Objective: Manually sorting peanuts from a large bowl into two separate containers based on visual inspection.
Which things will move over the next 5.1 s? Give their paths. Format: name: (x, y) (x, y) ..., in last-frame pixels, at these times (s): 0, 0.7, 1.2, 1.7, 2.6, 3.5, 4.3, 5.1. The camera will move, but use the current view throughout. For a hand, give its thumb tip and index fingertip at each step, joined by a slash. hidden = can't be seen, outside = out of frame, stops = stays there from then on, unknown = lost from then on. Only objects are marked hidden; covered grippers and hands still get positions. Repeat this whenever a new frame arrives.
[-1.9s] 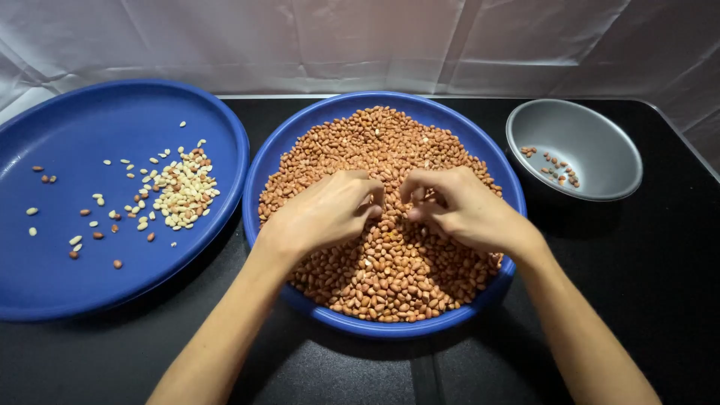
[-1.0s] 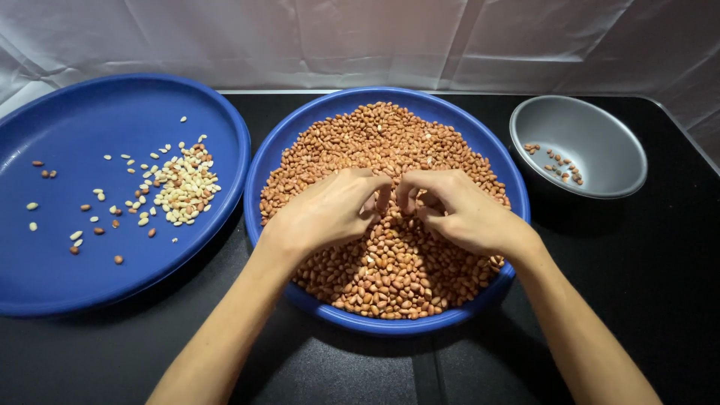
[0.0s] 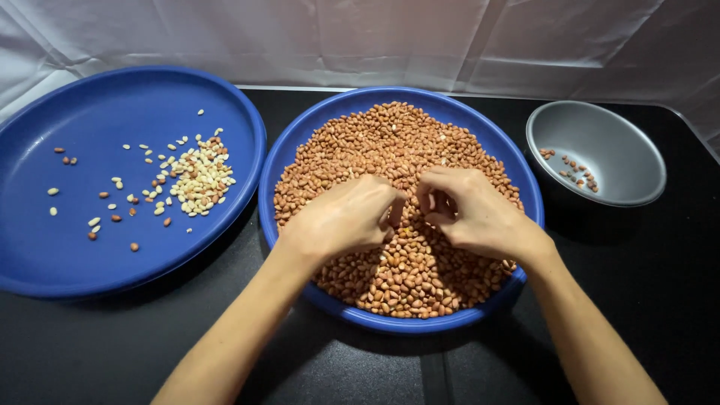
reddish-brown peanut: hidden (414, 200) (414, 190) (411, 186) hidden hidden hidden hidden
reddish-brown peanut: hidden hidden hidden hidden hidden hidden (403, 204) (414, 182)
left hand: (385, 238)/(385, 227) (406, 200)/(413, 192) (412, 191)/(420, 189) (417, 192)/(421, 182) (301, 171)/(301, 158) (367, 207)/(400, 174) (398, 208)/(407, 197) (412, 184)/(422, 138)
right hand: (430, 223)/(429, 213) (422, 195)/(415, 196) (422, 184)/(408, 182) (420, 178)/(406, 178) (417, 192)/(422, 189) (406, 250)/(398, 238) (405, 209)/(404, 201) (407, 197)/(411, 182)

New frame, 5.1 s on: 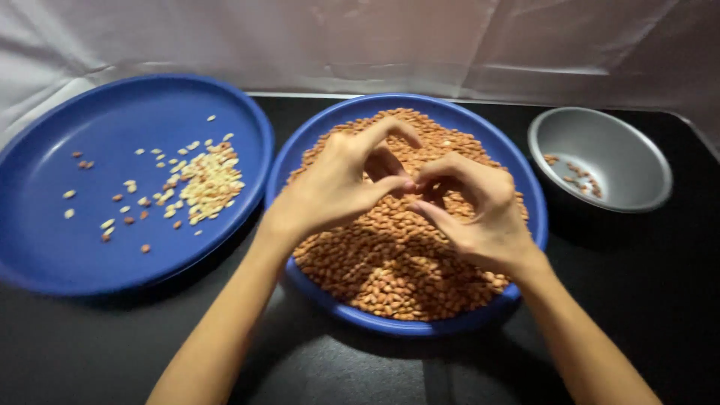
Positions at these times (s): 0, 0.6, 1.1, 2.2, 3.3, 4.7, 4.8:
left hand: (413, 189)/(422, 144) (425, 201)/(432, 175) (407, 217)/(408, 210) (375, 240)/(407, 182) (387, 196)/(395, 171) (397, 259)/(437, 212) (397, 249)/(434, 207)
right hand: (408, 202)/(412, 187) (511, 139)/(500, 132) (506, 172)/(497, 158) (439, 232)/(412, 189) (432, 197)/(422, 198) (495, 213)/(442, 207) (501, 215)/(438, 196)

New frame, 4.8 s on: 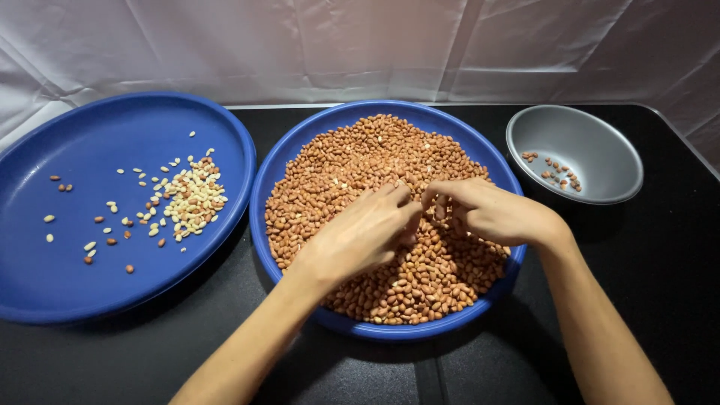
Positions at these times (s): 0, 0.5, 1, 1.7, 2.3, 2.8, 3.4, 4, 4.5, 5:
left hand: (383, 254)/(416, 210) (373, 221)/(386, 194) (386, 245)/(406, 218) (369, 225)/(391, 204) (363, 224)/(379, 198) (382, 239)/(410, 210) (372, 243)/(396, 191) (358, 212)/(359, 210) (337, 206)/(331, 211) (370, 215)/(377, 199)
right hand: (482, 214)/(420, 199) (438, 213)/(392, 227) (457, 224)/(422, 202) (422, 248)/(410, 245) (440, 219)/(414, 225) (448, 225)/(412, 208) (445, 222)/(408, 203) (432, 237)/(422, 227) (431, 236)/(426, 236) (429, 228)/(410, 214)

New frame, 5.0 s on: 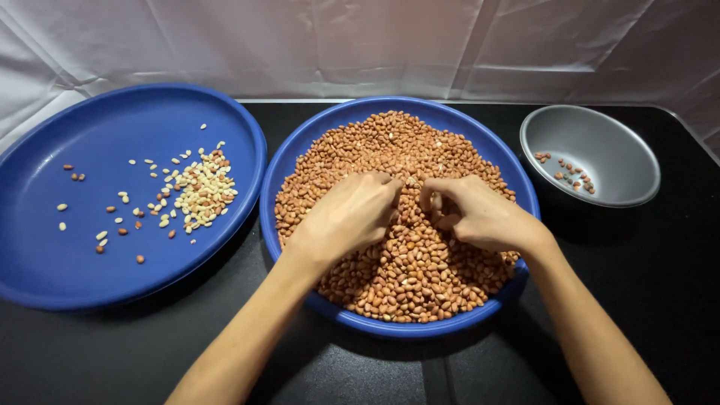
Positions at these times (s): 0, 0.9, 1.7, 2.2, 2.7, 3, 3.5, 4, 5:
reddish-brown peanut: hidden hidden hidden (436, 195) (445, 198) (446, 201) (451, 206) (436, 194) hidden
left hand: (379, 213)/(387, 197) (367, 202)/(367, 193) (302, 181)/(320, 158) (368, 203)/(373, 198) (344, 186)/(356, 195) (341, 184)/(353, 170) (353, 194)/(352, 194) (375, 200)/(384, 193) (391, 267)/(405, 192)
right hand: (439, 227)/(420, 212) (442, 225)/(424, 214) (444, 213)/(448, 205) (438, 203)/(428, 191) (449, 205)/(438, 197) (452, 204)/(437, 189) (455, 202)/(436, 180) (438, 199)/(429, 187) (426, 270)/(410, 202)

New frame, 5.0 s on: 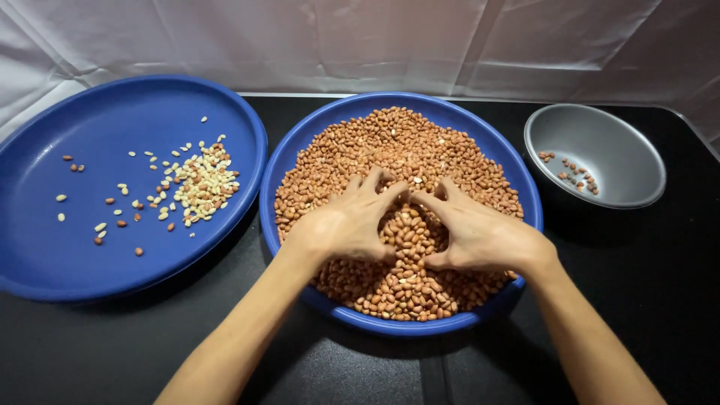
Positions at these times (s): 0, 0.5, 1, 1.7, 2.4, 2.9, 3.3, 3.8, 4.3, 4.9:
left hand: (389, 263)/(405, 189) (365, 205)/(378, 185) (352, 182)/(365, 179) (366, 200)/(396, 171) (391, 223)/(410, 187) (367, 212)/(400, 173) (378, 218)/(406, 174) (354, 216)/(365, 209) (356, 215)/(379, 188) (377, 219)/(388, 208)
right hand: (424, 268)/(410, 199) (445, 216)/(417, 208) (434, 196)/(425, 207) (472, 202)/(409, 208) (435, 220)/(427, 219) (424, 225)/(423, 222) (416, 228)/(416, 227) (418, 237)/(414, 235) (409, 233)/(412, 242) (421, 222)/(402, 230)

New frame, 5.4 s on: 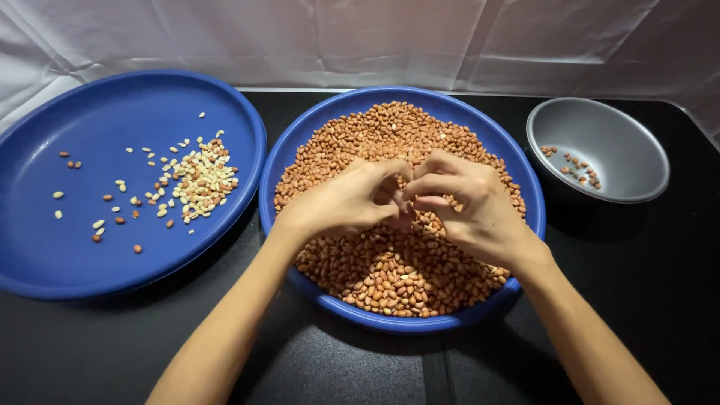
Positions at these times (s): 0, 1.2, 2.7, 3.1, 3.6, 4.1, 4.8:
left hand: (401, 216)/(424, 183) (429, 275)/(403, 255) (225, 153)/(211, 112) (364, 243)/(374, 210) (395, 263)/(408, 246) (434, 183)/(444, 157) (427, 200)/(435, 182)
right hand: (412, 198)/(400, 202) (424, 215)/(419, 216) (446, 196)/(440, 188) (466, 262)/(468, 260) (459, 275)/(469, 272) (428, 185)/(442, 174) (437, 186)/(457, 186)

